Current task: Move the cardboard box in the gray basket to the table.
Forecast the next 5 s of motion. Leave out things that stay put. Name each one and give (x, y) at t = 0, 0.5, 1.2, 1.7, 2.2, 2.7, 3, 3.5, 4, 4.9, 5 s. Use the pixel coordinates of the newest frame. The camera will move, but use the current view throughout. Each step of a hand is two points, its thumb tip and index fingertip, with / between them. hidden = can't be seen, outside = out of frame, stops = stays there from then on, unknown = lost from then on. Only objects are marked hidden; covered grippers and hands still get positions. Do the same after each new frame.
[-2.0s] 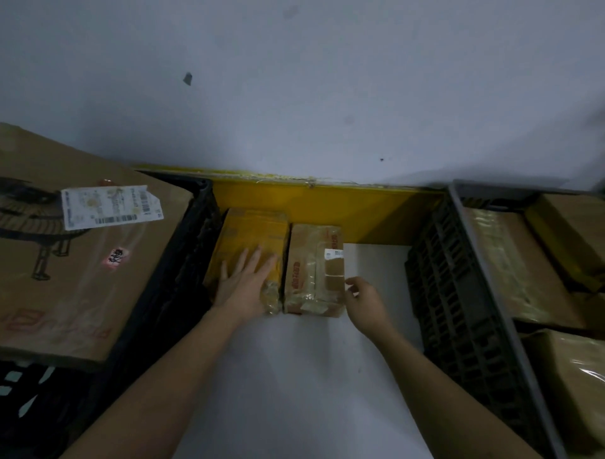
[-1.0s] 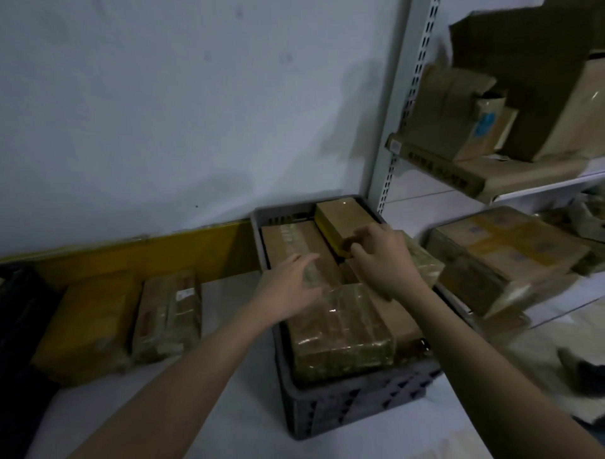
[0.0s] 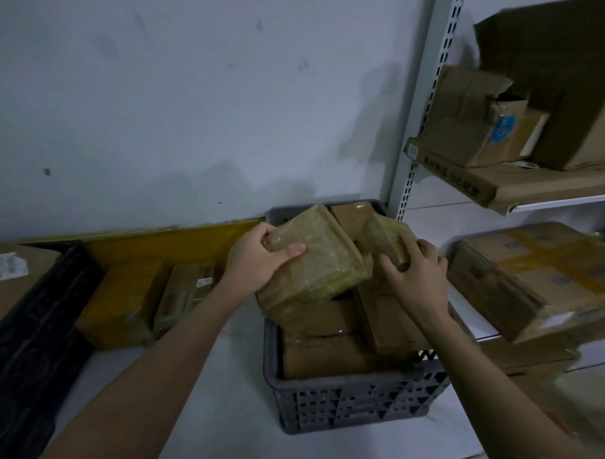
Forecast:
tape-wrapped tan box: (312, 263) (190, 260) (163, 298) (183, 294) (186, 281) (187, 275) (177, 268) (174, 274) stops
small tape-wrapped box: (388, 243) (288, 230) (213, 281) (244, 308) (245, 305) (240, 289) (227, 285) (232, 288) stops
flat plain cardboard box: (392, 317) (392, 317) (392, 317) (392, 317) (392, 317) (392, 317) (392, 317) (392, 317) (392, 317) (361, 305) (342, 297)
left hand: (307, 244)/(286, 241) (168, 240)/(149, 249) (117, 305)/(129, 306) (163, 295)/(154, 279) (178, 296)/(183, 270) (178, 291)/(182, 262) (186, 266)/(184, 247) (228, 233)/(230, 213) (326, 292)/(326, 281) (347, 298)/(343, 286) (326, 289)/(324, 279)
right hand: (382, 257)/(402, 233) (283, 236)/(301, 207) (191, 279)/(212, 259) (214, 313)/(238, 297) (213, 320)/(235, 298) (221, 306)/(232, 280) (211, 280)/(217, 277) (256, 225)/(258, 223) (379, 255)/(376, 260) (396, 261)/(387, 256) (394, 267)/(387, 258)

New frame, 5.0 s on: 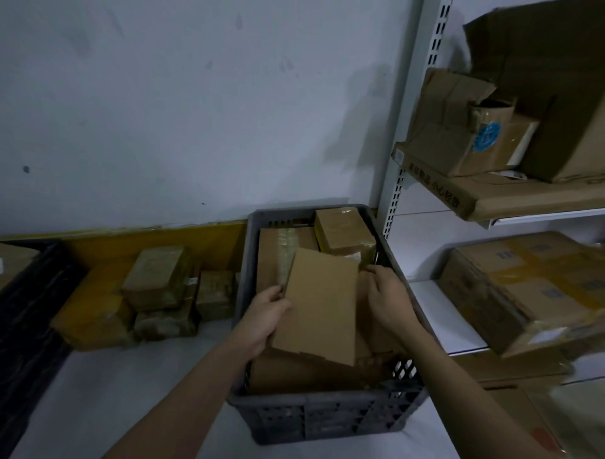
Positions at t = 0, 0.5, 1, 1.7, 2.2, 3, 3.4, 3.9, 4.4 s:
flat plain cardboard box: (319, 306) (263, 292) (251, 301) (209, 292) (178, 303) (47, 298) (59, 328) (60, 407) (52, 396)
flat plain cardboard box: (373, 326) (353, 314) (346, 317) (287, 273) (252, 276) (161, 274) (155, 309) (147, 392) (135, 390)
left hand: (296, 299)/(297, 288) (233, 292)/(239, 285) (222, 303)/(226, 295) (172, 290)/(181, 276) (140, 301)/(150, 288) (27, 297)/(28, 297) (38, 340)/(41, 336) (31, 421)/(34, 415) (76, 419)/(72, 395)
right hand: (371, 277)/(365, 267) (347, 308)/(359, 298) (336, 317)/(386, 284) (299, 265)/(323, 247) (263, 255)/(278, 228) (177, 261)/(199, 259) (168, 294)/(190, 291) (167, 374)/(178, 370) (158, 393)/(173, 381)

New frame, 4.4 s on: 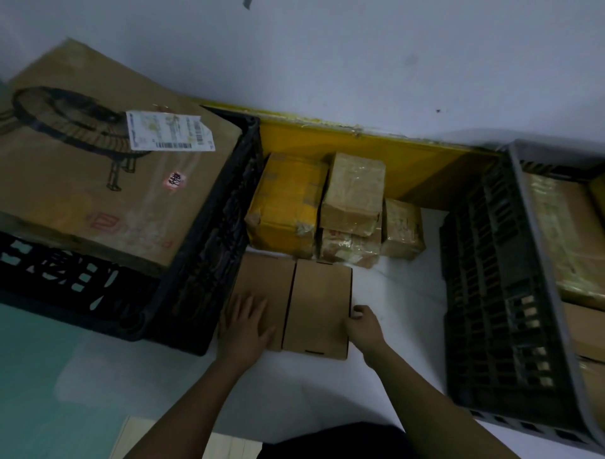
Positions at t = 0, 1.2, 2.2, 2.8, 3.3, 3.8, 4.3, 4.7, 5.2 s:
flat plain cardboard box: (262, 299) hidden outside stops
flat plain cardboard box: (319, 309) (360, 288) stops
box with yellow tape and white label: outside outside outside outside (593, 154) (583, 176) (577, 156) (523, 159) (348, 234)
cardboard box with black printed text: hidden hidden hidden outside outside outside outside outside (519, 196)
left hand: (274, 322)/(261, 294) (453, 187)/(442, 157) outside outside outside/(561, 169) (599, 195)/(544, 187) (588, 173)/(524, 172) (511, 177)/(463, 176) (313, 251)/(308, 245)
right hand: (348, 323)/(353, 311) (503, 197)/(494, 186) outside outside outside outside outside outside (524, 241)/(500, 233)

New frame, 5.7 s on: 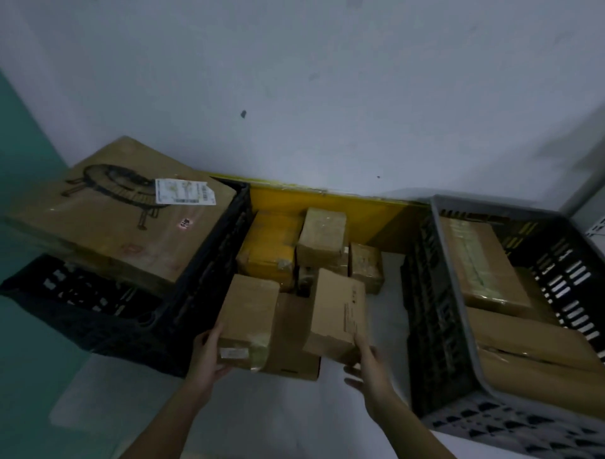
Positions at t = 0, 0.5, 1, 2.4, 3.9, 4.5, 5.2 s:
box with yellow tape and white label: (248, 320) (238, 317) (239, 310) (231, 304) stops
cardboard box with black printed text: (337, 315) (295, 326) (288, 321) (300, 327) stops
large cardboard box with clear tape: (536, 360) (536, 360) (536, 360) (536, 360) outside (460, 191) (407, 237)
long box with wide tape stripe: (480, 265) (480, 265) (480, 265) (480, 265) hidden (485, 278) (477, 279)
left hand: (220, 321)/(220, 328) (215, 327)/(207, 329) (223, 327)/(223, 336) (525, 318)/(512, 301) outside/(558, 196) (407, 177)/(368, 170) (367, 229)/(335, 231)
right hand: (357, 334)/(354, 345) (314, 357)/(315, 358) (307, 352)/(301, 346) (584, 317)/(584, 315) outside (526, 254)/(524, 266) (501, 295)/(508, 301)

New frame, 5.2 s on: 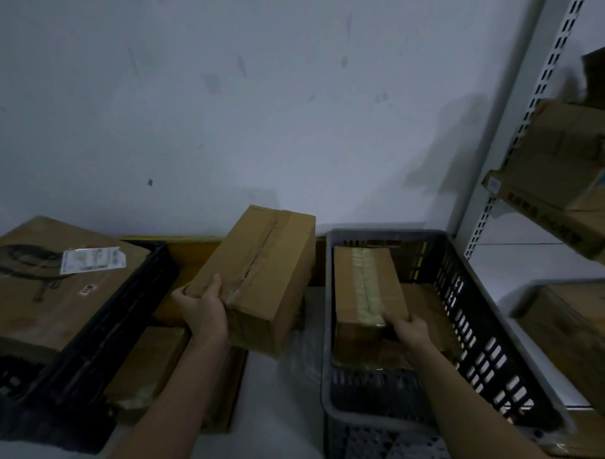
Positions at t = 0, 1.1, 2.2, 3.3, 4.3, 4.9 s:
large cardboard box with clear tape: (257, 276) (182, 260) (62, 339) outside outside outside
long box with wide tape stripe: (369, 303) (340, 202) (264, 373) (274, 369) stops
left hand: (216, 275)/(194, 280) (147, 269)/(125, 276) (49, 345)/(28, 351) outside outside/(133, 427) (147, 441)/(157, 402)
right hand: (383, 315)/(399, 320) (379, 226)/(384, 225) (278, 386)/(304, 384) (145, 420)/(159, 435) outside (163, 436)/outside

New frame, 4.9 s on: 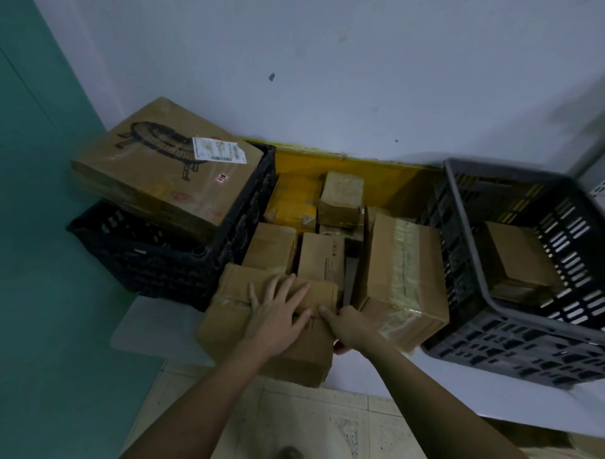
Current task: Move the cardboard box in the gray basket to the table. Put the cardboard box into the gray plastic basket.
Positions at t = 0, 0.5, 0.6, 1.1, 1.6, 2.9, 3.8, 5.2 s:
large cardboard box with clear tape: (269, 324) (280, 315) stops
plain-topped box with taped sides: (520, 262) (520, 262) (520, 262) (520, 262) (523, 254) (593, 149) (356, 164) (284, 188)
left hand: (311, 307)/(308, 281) (393, 208)/(380, 196) (427, 198)/(411, 186) (536, 226)/(522, 210) (520, 265)/(500, 265) (515, 150)/(517, 154) (298, 212)/(286, 205) (287, 268)/(283, 254)
right hand: (320, 306)/(325, 327) (412, 214)/(405, 224) (460, 203)/(449, 209) (552, 253)/(546, 263) (533, 270)/(533, 275) outside (386, 164)/(382, 177) (317, 223)/(322, 221)

